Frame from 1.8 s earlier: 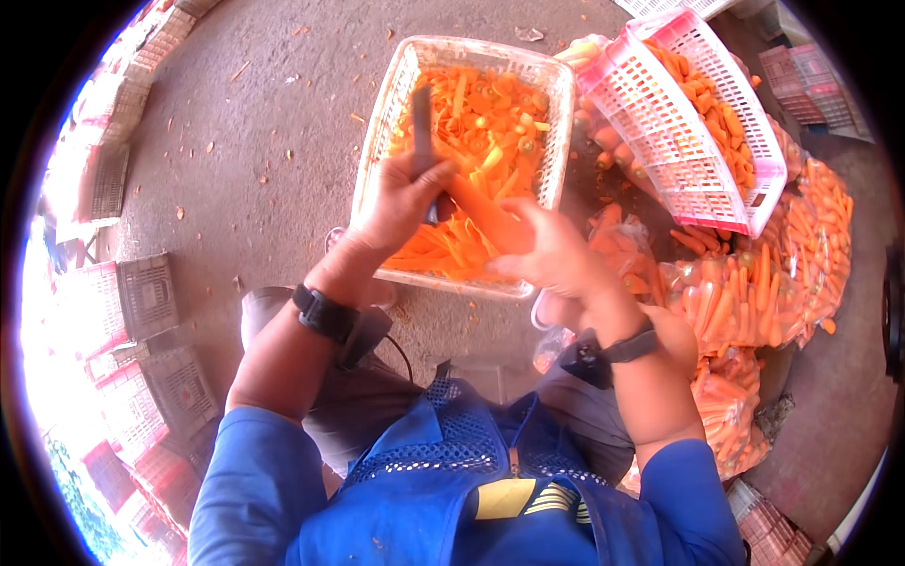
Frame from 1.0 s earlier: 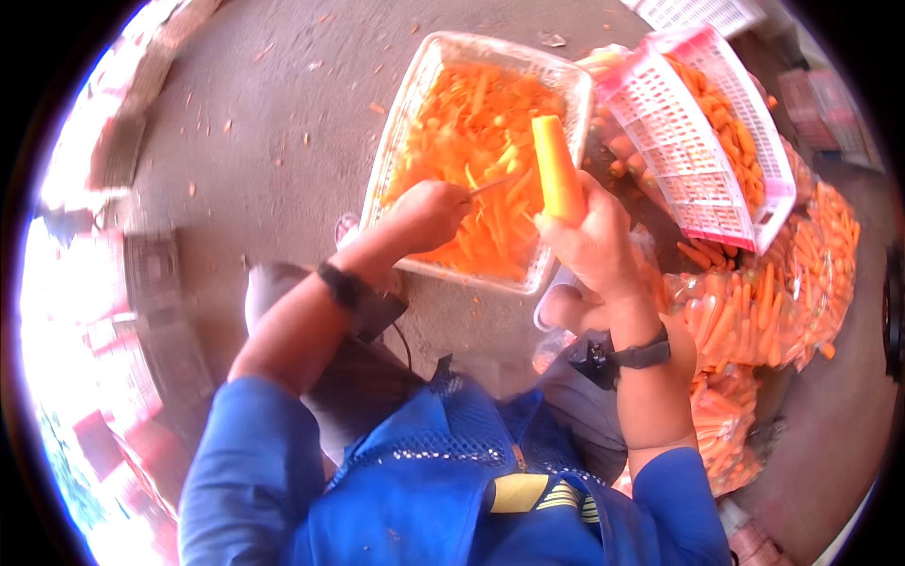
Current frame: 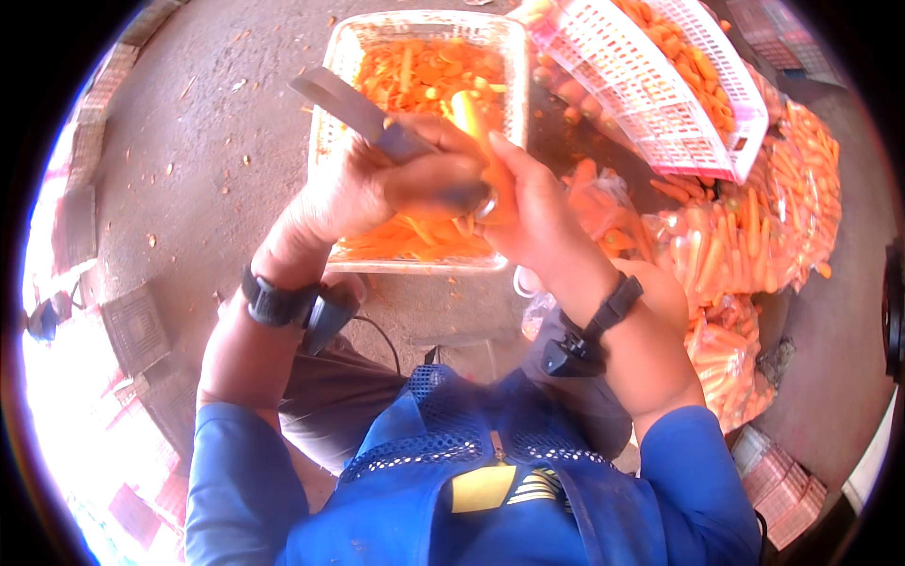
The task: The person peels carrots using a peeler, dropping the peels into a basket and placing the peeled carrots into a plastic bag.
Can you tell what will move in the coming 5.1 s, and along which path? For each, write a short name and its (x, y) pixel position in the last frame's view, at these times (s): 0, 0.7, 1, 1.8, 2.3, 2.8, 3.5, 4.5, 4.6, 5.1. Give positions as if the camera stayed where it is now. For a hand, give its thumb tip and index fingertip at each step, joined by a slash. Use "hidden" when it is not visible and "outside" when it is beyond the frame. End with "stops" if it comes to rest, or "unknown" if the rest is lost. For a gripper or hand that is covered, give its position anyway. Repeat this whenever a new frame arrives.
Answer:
metal peeler knife: (389, 136) (422, 137) (344, 93) (368, 101) (422, 146) (388, 109) (336, 81) (335, 88) (305, 75) (428, 157)
large orange carrot: (484, 158) (486, 208) (487, 222) (473, 218) (482, 179) (471, 209) (487, 183) (481, 206) (480, 184) (475, 194)
left hand: (463, 162)/(473, 161) (470, 148)/(464, 162) (387, 86)/(392, 98) (406, 115)/(410, 115) (472, 171)/(475, 165) (427, 111)/(426, 121) (378, 77)/(374, 84) (380, 108)/(380, 102) (380, 79)/(374, 87) (488, 187)/(478, 189)
right hand: (497, 132)/(447, 142) (484, 158)/(440, 158) (507, 174)/(451, 202) (488, 172)/(439, 189) (502, 155)/(462, 161) (488, 168)/(447, 181) (506, 152)/(473, 160) (494, 160)/(451, 176) (502, 150)/(465, 158) (481, 150)/(434, 157)

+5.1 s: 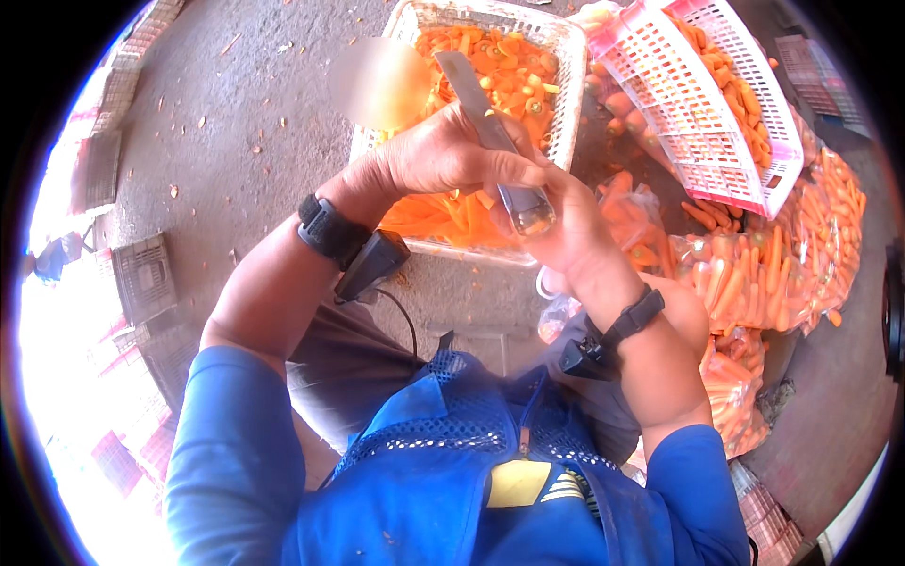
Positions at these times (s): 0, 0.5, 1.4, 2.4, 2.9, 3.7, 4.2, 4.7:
metal peeler knife: (492, 139) (414, 63) (459, 102) (500, 157) (410, 60) (453, 93) (490, 130) (441, 82)
left hand: (548, 178)/(534, 178) (450, 68)/(447, 78) (502, 120)/(498, 128) (548, 205)/(546, 198) (453, 65)/(451, 74) (503, 111)/(504, 114) (530, 155)/(527, 155) (494, 92)/(491, 101)
right hand: (539, 142)/(491, 141) (542, 162)/(498, 170) (536, 150)/(493, 152) (540, 144)/(494, 147) (535, 161)/(490, 168) (535, 154)/(501, 157) (543, 151)/(503, 157) (543, 155)/(505, 157)

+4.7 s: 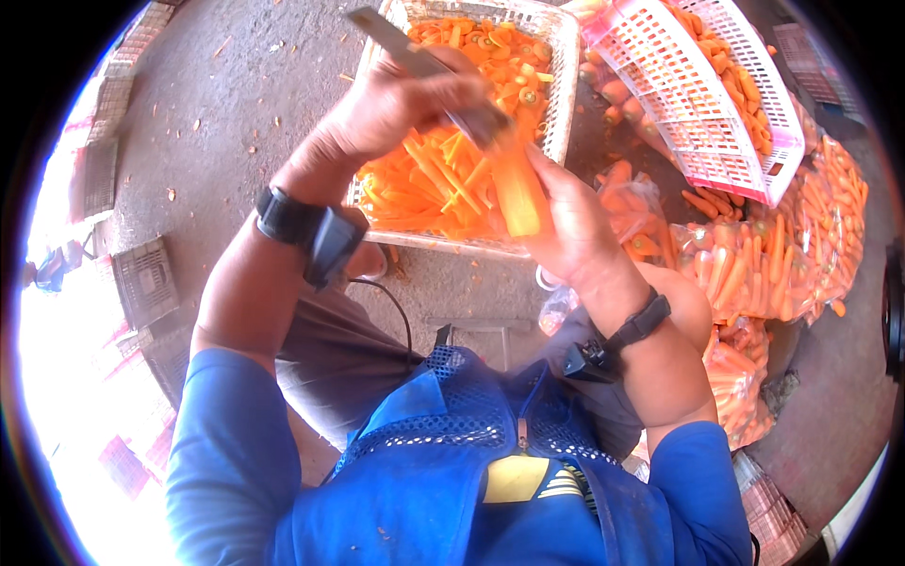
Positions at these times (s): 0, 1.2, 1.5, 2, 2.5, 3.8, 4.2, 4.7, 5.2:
metal peeler knife: (428, 75) (477, 117) (412, 73) (491, 182) (398, 60) (765, 105) (739, 75) (750, 111) (682, 58)
large orange carrot: (515, 181) (526, 188) (518, 179) (554, 141) (526, 142) (784, 127) (782, 138) (774, 120) hidden
left hand: (483, 83)/(481, 93) (527, 138)/(526, 139) (444, 100)/(465, 74) (526, 208)/(548, 173) (454, 72)/(456, 85) (758, 102)/(743, 95) (726, 88)/(713, 84) (744, 105)/(736, 102) (681, 85)/(664, 91)
right hand: (537, 146)/(498, 150) (545, 133)/(506, 134) (538, 148)/(508, 160) (515, 163)/(518, 158) (514, 165)/(512, 145) (771, 143)/(764, 137) (770, 142)/(769, 133) (762, 129)/(755, 129) (787, 144)/(780, 135)

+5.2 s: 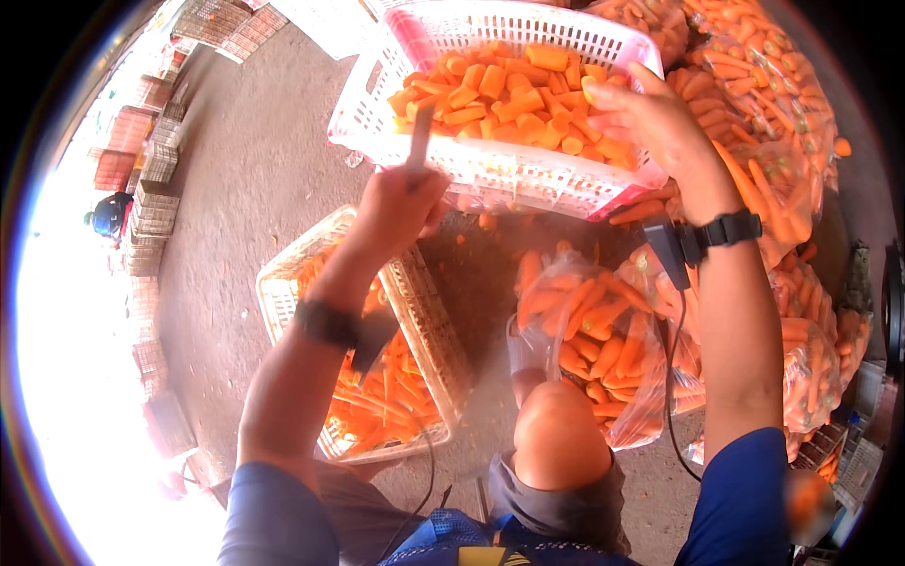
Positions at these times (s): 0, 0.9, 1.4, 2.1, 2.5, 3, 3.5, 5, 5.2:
metal peeler knife: (417, 158) (339, 357) (348, 369) (339, 382) (330, 399) (323, 424) (345, 434) (359, 438) (324, 445)
thick tapered orange carrot: hidden (638, 348) (638, 339) (667, 436) (370, 481) (375, 429) (386, 420) (405, 461) (366, 433)
left hand: (443, 185)/(436, 210) (356, 370)/(362, 366) (366, 380)/(370, 377) (355, 395)/(358, 387) (346, 419)/(353, 410) (331, 428)/(334, 419) (340, 440)/(338, 430) (381, 471)/(397, 452) (340, 461)/(369, 443)
right hand: (595, 83)/(595, 75) (596, 378)/(611, 378) (618, 354)/(637, 349) (622, 511)/(611, 466) (399, 531)/(383, 499) (379, 464)/(380, 438) (387, 452)/(386, 424) (427, 477)/(406, 443) (390, 464)/(377, 416)

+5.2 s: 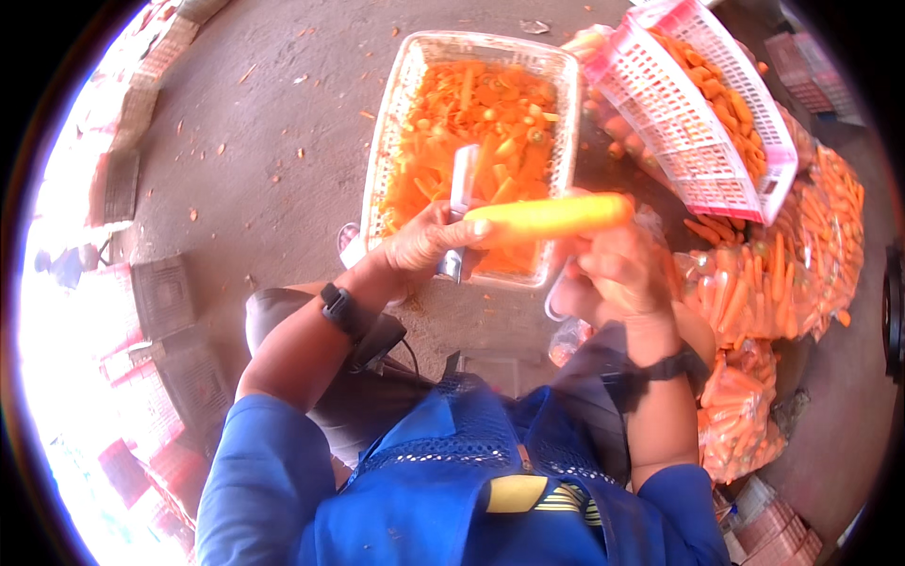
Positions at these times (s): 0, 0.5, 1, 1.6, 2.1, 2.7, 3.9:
metal peeler knife: (460, 209) (498, 218) (490, 214) (480, 153) (512, 146) (526, 188) (519, 211)
thick tapered orange carrot: (549, 218) (548, 241) (537, 235) (542, 226) (536, 229) (546, 242) (538, 220)
left hand: (500, 230)/(506, 237) (497, 219)/(491, 219) (477, 223)/(472, 225) (505, 170)/(505, 172) (543, 151)/(539, 156) (563, 242)/(565, 236) (547, 243)/(552, 238)
right hand: (579, 258)/(555, 212) (537, 257)/(542, 246) (533, 258)/(542, 245) (538, 225)/(532, 198) (559, 200)/(525, 201) (564, 209)/(536, 213) (561, 196)/(524, 193)

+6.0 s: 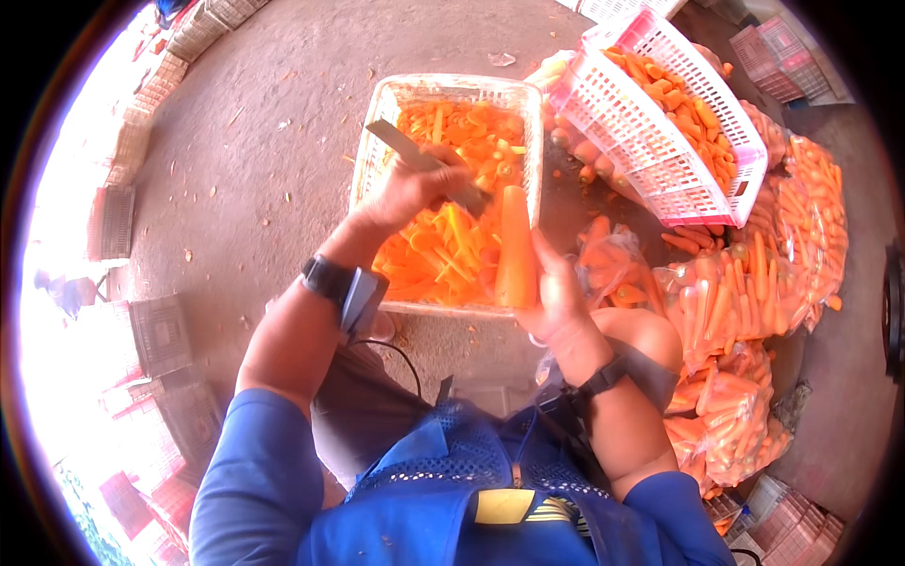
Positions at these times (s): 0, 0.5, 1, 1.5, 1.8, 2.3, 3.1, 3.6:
metal peeler knife: (427, 167) (436, 188) (408, 159) (448, 199) (394, 159) (479, 248) (403, 149) (438, 185)
thick tapered orange carrot: (516, 249) (490, 278) (507, 255) (496, 280) (498, 285) (510, 282) (509, 256) (494, 272)
left hand: (469, 179)/(466, 184) (463, 199)/(459, 206) (451, 161)/(449, 172) (481, 215)/(475, 220) (432, 163)/(428, 171) (507, 272)/(510, 266) (440, 150)/(440, 157) (476, 204)/(474, 207)
right hand: (542, 229)/(504, 231) (504, 249)/(473, 260) (533, 236)/(492, 241) (512, 243)/(479, 247) (511, 247)/(470, 255) (522, 230)/(486, 230) (528, 238)/(495, 242) (512, 243)/(478, 253)

